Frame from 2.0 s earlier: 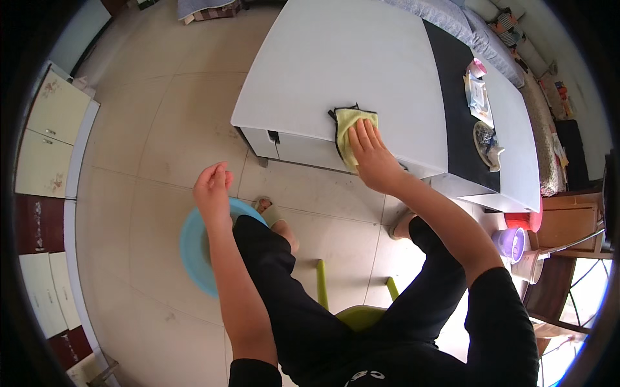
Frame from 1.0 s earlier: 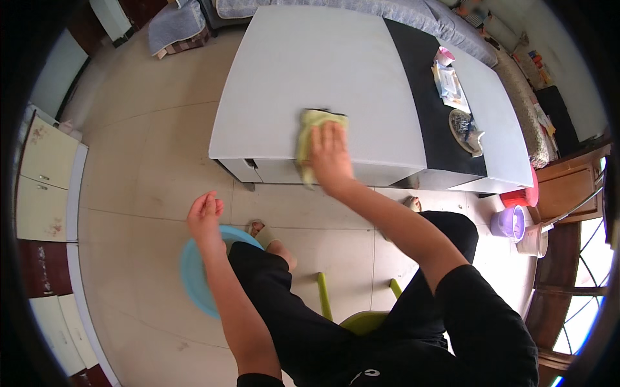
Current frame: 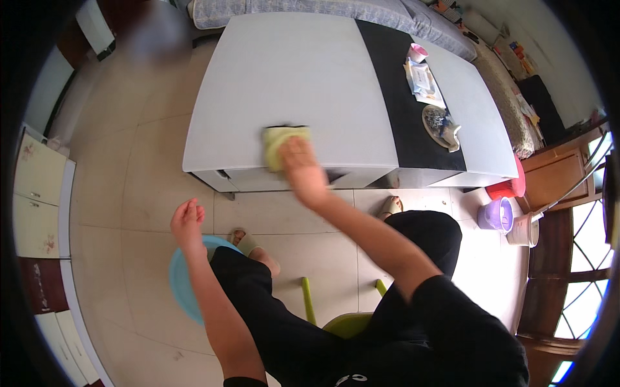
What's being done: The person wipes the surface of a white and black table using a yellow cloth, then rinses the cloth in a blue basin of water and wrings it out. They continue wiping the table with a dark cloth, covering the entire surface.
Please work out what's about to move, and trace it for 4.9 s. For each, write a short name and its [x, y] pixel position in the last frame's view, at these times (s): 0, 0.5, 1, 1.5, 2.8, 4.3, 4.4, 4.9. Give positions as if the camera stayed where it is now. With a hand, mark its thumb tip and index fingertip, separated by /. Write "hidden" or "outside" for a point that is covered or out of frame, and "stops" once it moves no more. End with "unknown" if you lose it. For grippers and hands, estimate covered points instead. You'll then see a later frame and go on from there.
yellow cloth with dark grey back: [287, 145] [375, 134] [271, 145] [395, 133] [222, 156] [239, 152] [213, 150] [375, 143]
right hand: [294, 167]/[284, 147] [388, 111]/[380, 121] [261, 164]/[264, 157] [413, 108]/[401, 114] [225, 182]/[214, 171] [263, 170]/[236, 159] [227, 164]/[203, 152] [384, 167]/[372, 141]

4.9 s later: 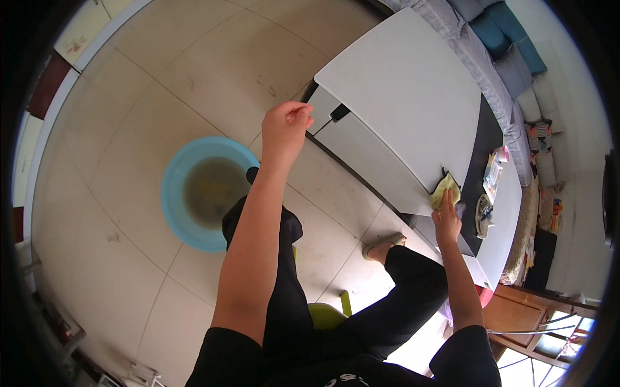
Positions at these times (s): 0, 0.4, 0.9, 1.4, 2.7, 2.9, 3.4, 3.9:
yellow cloth with dark grey back: [447, 193] [353, 91] [422, 161] [419, 156] [392, 77] [343, 70] [463, 138] [336, 79]
right hand: [438, 214]/[446, 190] [347, 116]/[352, 93] [414, 188]/[409, 159] [405, 173]/[404, 152] [378, 88]/[374, 83] [338, 96]/[327, 78] [454, 134]/[454, 128] [343, 108]/[327, 85]

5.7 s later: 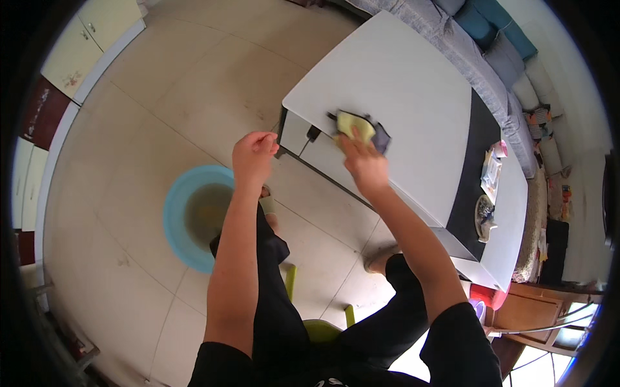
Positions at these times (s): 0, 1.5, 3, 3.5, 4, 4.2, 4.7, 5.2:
yellow cloth with dark grey back: [359, 131] [455, 219] [379, 147] [446, 209] [342, 119] [313, 98] [455, 219] [399, 164]
left hand: [268, 135]/[273, 136] [261, 350]/[261, 353] [214, 340]/[214, 340] [248, 173]/[255, 163] [224, 170]/[245, 151] [242, 166]/[267, 149] [249, 155]/[276, 142] [258, 168]/[288, 152]
right hand: [353, 158]/[346, 137] [437, 231]/[442, 216] [366, 170]/[361, 150] [430, 224]/[434, 204] [323, 145]/[324, 124] [295, 119]/[295, 102] [436, 228]/[443, 212] [390, 190]/[388, 173]

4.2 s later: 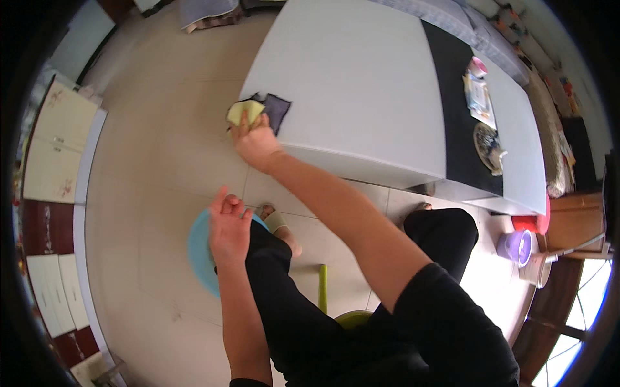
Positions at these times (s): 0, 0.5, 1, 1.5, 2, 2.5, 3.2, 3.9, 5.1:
yellow cloth with dark grey back: [255, 114] [453, 162] [364, 135] [411, 152] [500, 188] [409, 151] [387, 144] [298, 119] [306, 129]
left hand: [207, 210]/[224, 186] [208, 200]/[228, 176] [217, 208]/[240, 180] [223, 225]/[244, 194] [222, 230]/[238, 198] [224, 225]/[237, 195] [231, 215]/[243, 187] [195, 245]/[202, 218] [188, 244]/[195, 216]
right hand: [248, 141]/[242, 127] [437, 179]/[438, 160] [368, 164]/[357, 148] [408, 177]/[402, 165] [485, 196]/[483, 186] [410, 175]/[402, 162] [392, 175]/[377, 154] [293, 150]/[278, 131] [319, 151]/[304, 147]

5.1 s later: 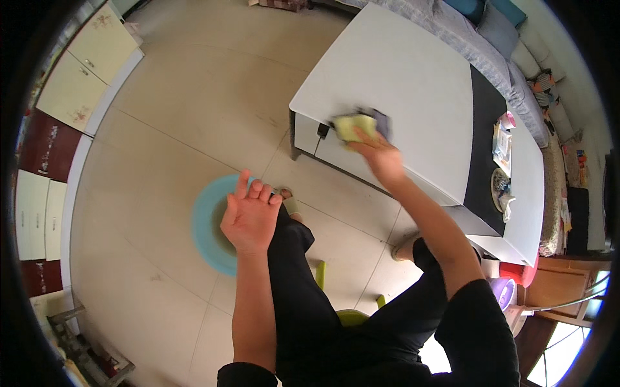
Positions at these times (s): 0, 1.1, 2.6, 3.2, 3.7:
yellow cloth with dark grey back: [359, 127] [440, 167] [384, 145] [440, 126] [451, 121]
left hand: [225, 196]/[243, 170] [224, 193]/[235, 171] [296, 191]/[291, 199] [266, 186]/[269, 198] [266, 184]/[269, 196]
right hand: [364, 150]/[352, 143] [431, 186]/[431, 171] [380, 167]/[374, 153] [431, 140]/[425, 131] [438, 128]/[438, 120]

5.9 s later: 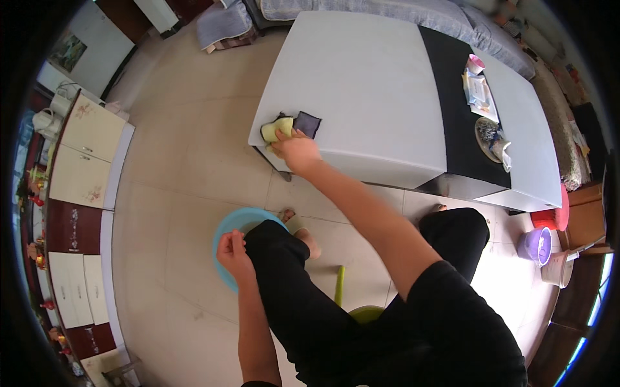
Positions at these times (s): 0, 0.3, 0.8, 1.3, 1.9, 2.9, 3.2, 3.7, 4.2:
yellow cloth with dark grey back: [288, 129] [397, 145] [296, 134] [313, 130] [430, 153] [274, 129] [362, 142] [301, 129] [495, 198]
right hand: [292, 152]/[280, 146] [384, 163]/[379, 154] [305, 157]/[295, 150] [314, 157]/[300, 145] [416, 169]/[411, 160] [277, 150]/[269, 149] [363, 162]/[355, 156] [308, 156]/[290, 148] [493, 195]/[495, 190]

